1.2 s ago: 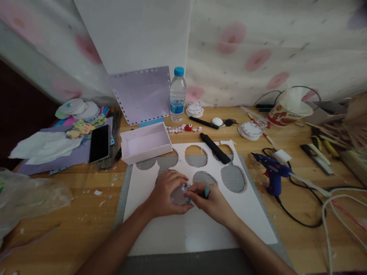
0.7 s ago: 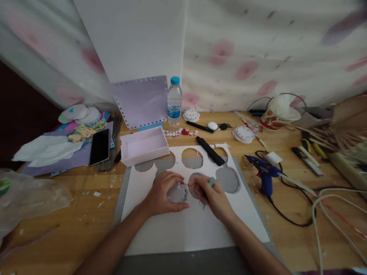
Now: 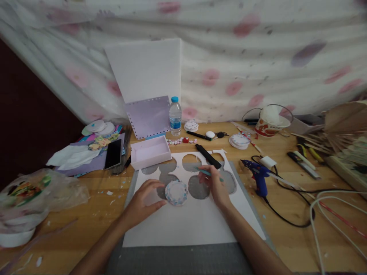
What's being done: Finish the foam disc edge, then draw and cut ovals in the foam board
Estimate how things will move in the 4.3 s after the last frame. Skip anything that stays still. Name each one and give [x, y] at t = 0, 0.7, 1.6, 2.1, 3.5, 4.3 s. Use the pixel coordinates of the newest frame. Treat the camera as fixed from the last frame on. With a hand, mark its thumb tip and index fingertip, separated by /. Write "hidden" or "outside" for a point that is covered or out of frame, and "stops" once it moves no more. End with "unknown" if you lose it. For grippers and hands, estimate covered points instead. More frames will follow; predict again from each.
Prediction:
thin teal craft tool: [209, 175] [197, 184] [196, 183] [196, 183] [222, 162] [207, 145]
shallow lilac box: [150, 152] [151, 158] [143, 135] [146, 135] [146, 139] [146, 139]
black utility knife: [208, 156] [208, 156] [208, 156] [208, 156] [206, 154] [202, 152]
left hand: [162, 198]/[164, 187] [142, 174]/[149, 173] [142, 144]/[141, 141] [151, 152]/[150, 143] [158, 192]/[161, 168] unknown
right hand: [210, 167]/[199, 171] [193, 182]/[188, 174] [194, 182]/[188, 173] [194, 183]/[189, 173] [216, 160]/[211, 155] [205, 157]/[207, 153]

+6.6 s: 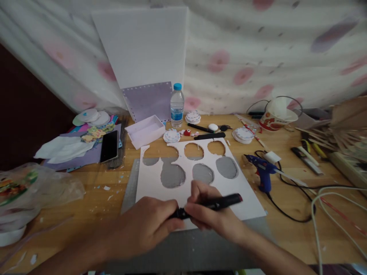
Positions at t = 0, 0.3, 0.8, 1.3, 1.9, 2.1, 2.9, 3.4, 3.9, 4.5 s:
white foam board with oval holes: [193, 182] [193, 182] [193, 182] [193, 182] [193, 183] [191, 191] [202, 170] [201, 176] stops
black marker with red tip: [206, 206] [208, 206] [211, 205] [208, 209] [236, 188] [238, 190] [286, 189] [182, 181] [184, 174] [177, 166]

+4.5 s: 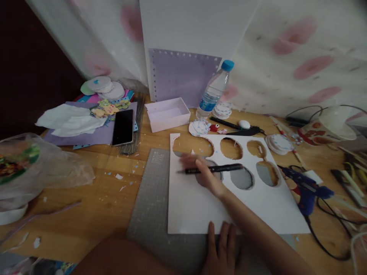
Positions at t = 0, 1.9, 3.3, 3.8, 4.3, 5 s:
black marker with red tip: [210, 170] [214, 168] [205, 173] [202, 177] [206, 182] [217, 169]
right hand: [196, 159]/[185, 161] [189, 159]/[196, 166] [181, 164]/[188, 169] [177, 171]/[186, 177] [182, 182]/[191, 185] [195, 177]/[203, 177]

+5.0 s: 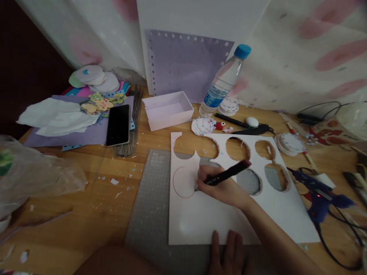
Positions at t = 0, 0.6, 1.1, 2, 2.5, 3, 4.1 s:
black marker with red tip: [224, 175] [221, 163] [215, 154] [313, 186] [311, 236] [281, 240] [247, 216]
left hand: outside/[249, 256] [250, 270]/[250, 256] [251, 270]/[252, 254] [249, 274]/[248, 252] outside/[247, 252] outside/[253, 248] outside/[262, 253]
right hand: [199, 183]/[208, 184] [200, 171]/[208, 172] [197, 162]/[204, 162] [260, 161]/[269, 172] [276, 205]/[278, 217] [242, 213]/[241, 208] [215, 192]/[226, 207]

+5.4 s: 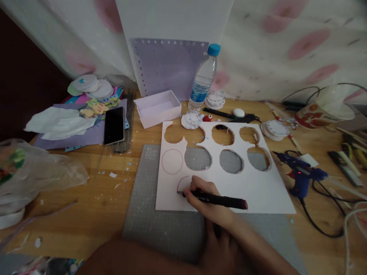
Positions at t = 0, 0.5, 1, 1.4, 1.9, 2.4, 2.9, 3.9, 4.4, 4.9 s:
white foam board with oval holes: [218, 168] [218, 168] [218, 168] [218, 168] [218, 168] [218, 168] [218, 168] [210, 175] [209, 180] [209, 177]
black marker with red tip: [213, 199] [219, 199] [231, 188] [231, 173] [222, 160] [212, 156] [283, 171] [288, 203] [283, 203] [278, 197]
left hand: [243, 252]/[245, 230] [241, 256]/[240, 231] [245, 252]/[242, 226] [247, 248]/[242, 224] [244, 242]/[242, 224] [244, 244]/[242, 225] [251, 264]/[240, 225] [169, 222]/[184, 177] [172, 225]/[184, 181] [200, 192]/[205, 159]
right hand: [186, 191]/[197, 197] [195, 201]/[205, 204] [208, 195]/[219, 197] [210, 181]/[220, 182] [203, 170]/[214, 169] [195, 166]/[204, 166] [248, 156]/[258, 167] [259, 185]/[260, 194] [252, 185]/[255, 195] [250, 178]/[251, 186]

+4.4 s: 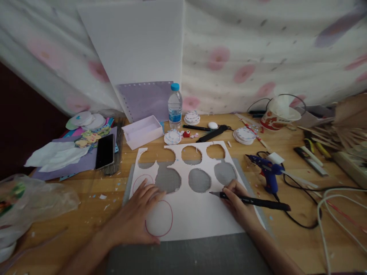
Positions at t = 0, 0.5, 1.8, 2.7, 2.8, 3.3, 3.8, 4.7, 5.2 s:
white foam board with oval holes: [190, 189] [188, 186] [184, 181] stops
black marker with red tip: [249, 201] [245, 195] [214, 193] [218, 196] [217, 196] [218, 199] [213, 199] [206, 203] [209, 205]
left hand: [157, 238]/[166, 193] [178, 201]/[181, 171] [172, 227]/[170, 188] [173, 230]/[171, 185] [173, 230]/[172, 185] [173, 230]/[170, 183] unknown
right hand: [224, 188]/[230, 198] [221, 182]/[226, 190] [195, 182]/[198, 181] [197, 184]/[205, 192] [197, 184]/[205, 193] [197, 185]/[206, 193] [193, 186]/[201, 194] [183, 199]/[193, 203] [187, 206]/[198, 210]

